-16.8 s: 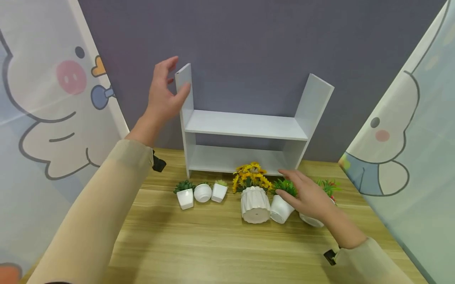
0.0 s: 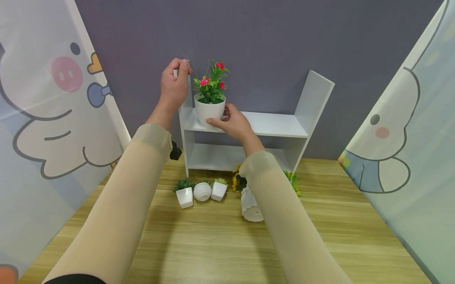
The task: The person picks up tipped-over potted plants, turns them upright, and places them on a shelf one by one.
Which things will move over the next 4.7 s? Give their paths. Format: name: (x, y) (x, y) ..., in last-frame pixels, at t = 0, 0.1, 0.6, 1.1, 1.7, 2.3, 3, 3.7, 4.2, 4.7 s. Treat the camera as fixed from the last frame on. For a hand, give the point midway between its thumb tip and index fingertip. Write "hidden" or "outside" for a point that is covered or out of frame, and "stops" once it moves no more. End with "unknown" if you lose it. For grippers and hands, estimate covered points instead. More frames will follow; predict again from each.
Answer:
leafy yellow-flowered plant in smooth white pot: (291, 185) (291, 185) (291, 185) (291, 185) (291, 185) (291, 185) (291, 185) (286, 196) stops
right hand: (213, 111) (213, 111) (213, 111) (216, 109) (235, 115) (271, 159) (290, 205) (289, 212) (296, 212) (299, 210)

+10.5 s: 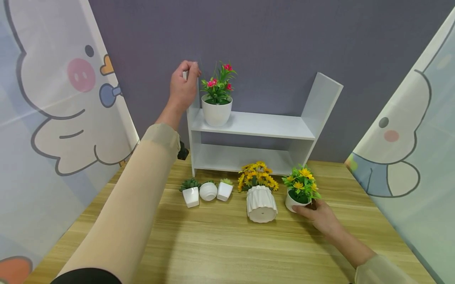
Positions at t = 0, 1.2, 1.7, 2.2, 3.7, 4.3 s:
leafy yellow-flowered plant in smooth white pot: (300, 192) (288, 167) (280, 153) (274, 146) (265, 110) (260, 106)
right hand: (301, 201) (288, 181) (280, 170) (275, 163) (267, 132) (263, 120)

